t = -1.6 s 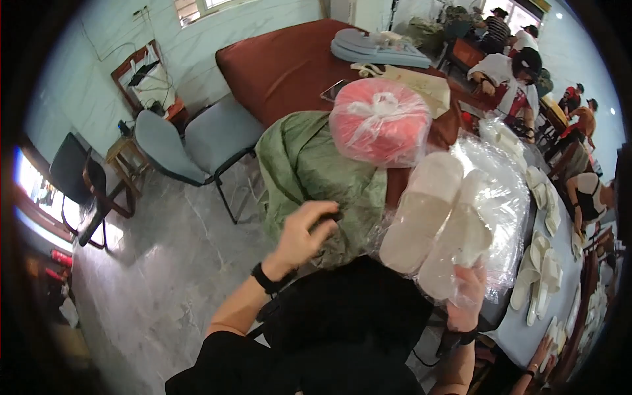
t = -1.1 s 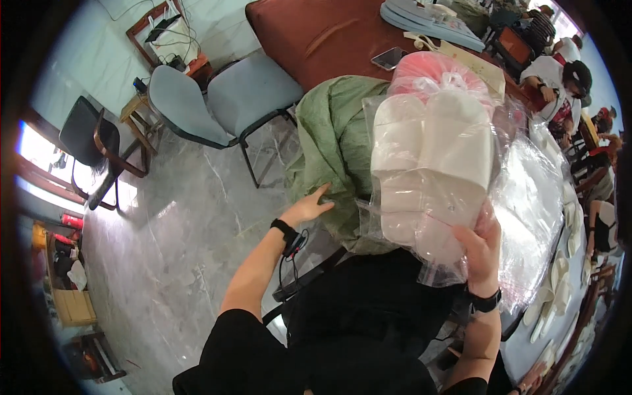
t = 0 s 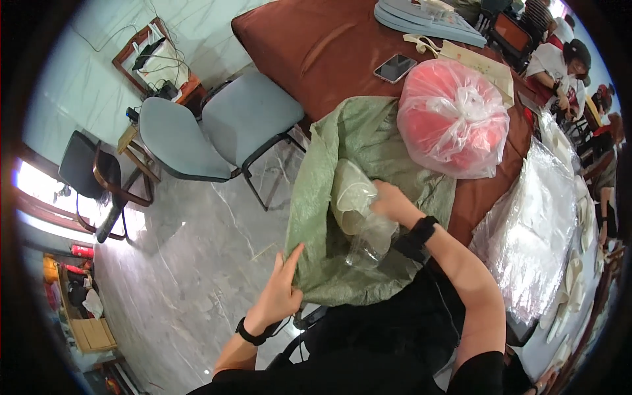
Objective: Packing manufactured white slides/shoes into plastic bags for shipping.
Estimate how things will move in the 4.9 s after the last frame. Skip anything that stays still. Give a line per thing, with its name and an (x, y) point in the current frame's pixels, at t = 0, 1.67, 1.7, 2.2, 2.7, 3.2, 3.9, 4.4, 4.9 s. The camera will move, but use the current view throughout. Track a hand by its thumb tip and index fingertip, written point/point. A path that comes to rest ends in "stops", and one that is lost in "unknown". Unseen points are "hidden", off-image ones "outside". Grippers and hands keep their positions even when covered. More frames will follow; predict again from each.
green woven sack: (355, 202) (422, 221) stops
pair of white slides: (570, 291) (570, 291) (570, 291) (566, 300) (559, 287) (569, 303) (523, 331) (510, 318) (531, 299)
clear plastic bag: (533, 232) (533, 232) (533, 232) (533, 232) (533, 232) (533, 232) (535, 234) (540, 236) (553, 250)
left hand: (291, 286)/(299, 243) (471, 304)/(498, 283) (474, 304)/(502, 283) (483, 276)/(501, 267) (485, 275)/(497, 269) (495, 280)/(508, 271) (527, 256)/(524, 252) (524, 270)/(531, 266) (554, 255)/(556, 254)
right hand: (371, 204)/(370, 191) (531, 310)/(539, 299) (530, 309)/(539, 298) (565, 292)/(570, 290) (565, 295)/(565, 291) (571, 321)/(574, 315) (526, 367)/(535, 356) (513, 347)/(523, 336) (535, 329)/(545, 320)

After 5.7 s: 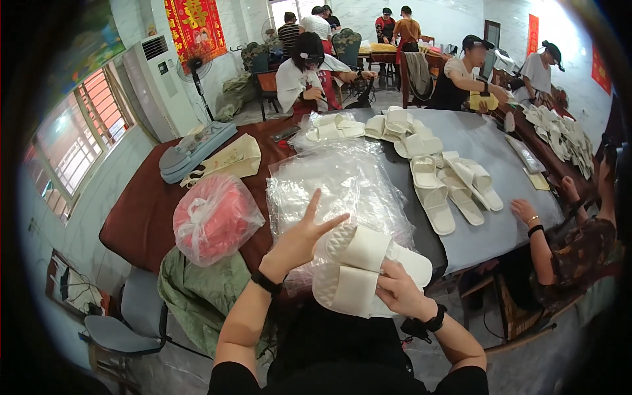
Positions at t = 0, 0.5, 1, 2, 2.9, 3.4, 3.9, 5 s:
pair of white slides: (367, 273) (386, 275) (382, 270) (397, 251) (363, 311) (385, 275) (388, 285) (327, 218)
clear plastic bag: (331, 212) (322, 215) (255, 190) (330, 211) (335, 212) (333, 212) stops
left hand: (316, 245)/(338, 215) (310, 242)/(341, 226) (240, 219)/(238, 212) (306, 239)/(303, 221) (320, 232)/(317, 233) (328, 252)/(326, 250) (327, 239)/(327, 230) (346, 253)/(357, 239)
right hand: (377, 290)/(371, 284) (388, 290)/(383, 280) (385, 282)/(381, 276) (408, 259)/(399, 244) (398, 322)/(385, 311) (397, 286)/(389, 272) (394, 298)/(391, 288) (326, 234)/(326, 224)

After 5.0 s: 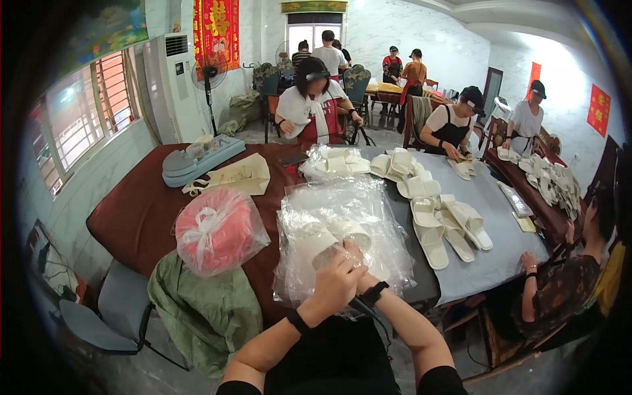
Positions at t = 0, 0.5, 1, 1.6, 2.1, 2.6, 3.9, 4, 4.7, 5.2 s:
green woven sack: (205, 311) (205, 311) (205, 311) (205, 311) (205, 311) (205, 311) (210, 313) (209, 313) (212, 320) (220, 315)
pair of white slides: (334, 245) (335, 235) (341, 238) (340, 241) (336, 245) (322, 238) (202, 343) (220, 343) (231, 355) hidden
clear plastic bag: (338, 242) (341, 242) (345, 248) (343, 247) (340, 246) (329, 236) (204, 338) (223, 338) (234, 355) hidden
left hand: (356, 277)/(369, 264) (310, 290)/(327, 267) (305, 296)/(321, 281) (299, 275)/(303, 275) (305, 280)/(308, 254) (322, 274)/(323, 246) (207, 351)/(205, 345) (230, 351)/(226, 346) (209, 342)/(200, 336) (232, 339)/(221, 336)
right hand: (332, 260)/(334, 249) (353, 290)/(344, 275) (404, 280)/(388, 271) (389, 257)/(394, 260) (375, 256)/(383, 256) (346, 251)/(347, 256) (270, 376)/(269, 376) (272, 380)/(271, 380) (274, 390)/(277, 389) (277, 391)/(278, 390)

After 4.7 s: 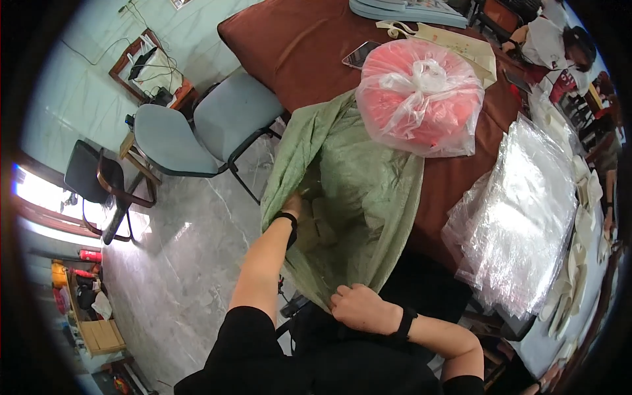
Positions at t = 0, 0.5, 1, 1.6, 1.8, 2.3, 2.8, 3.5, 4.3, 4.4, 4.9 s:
green woven sack: (344, 202) (353, 197) (276, 173) (341, 184) stops
pair of white slides: (573, 291) (573, 291) (573, 291) (573, 291) (573, 298) (565, 283) (572, 301) (551, 297) (499, 330) (507, 321) (510, 309)
left hand: (301, 196)/(294, 184) (328, 207)/(318, 196) (213, 200)/(208, 196) (435, 282)/(465, 268) (475, 274)/(501, 266) (467, 271)/(492, 255) (486, 256)/(497, 254) (491, 249)/(511, 256) (505, 285)/(541, 267) (501, 272)/(537, 265) (495, 276)/(532, 286)
right hand: (343, 314)/(347, 312) (344, 314)/(345, 313) (309, 286)/(291, 268) (551, 295)/(558, 284) (568, 300)/(571, 295) (560, 298)/(562, 291) (570, 319)/(573, 314) (550, 315)/(560, 308) (498, 355)/(519, 334) (501, 344)/(518, 327) (509, 316)/(522, 303)

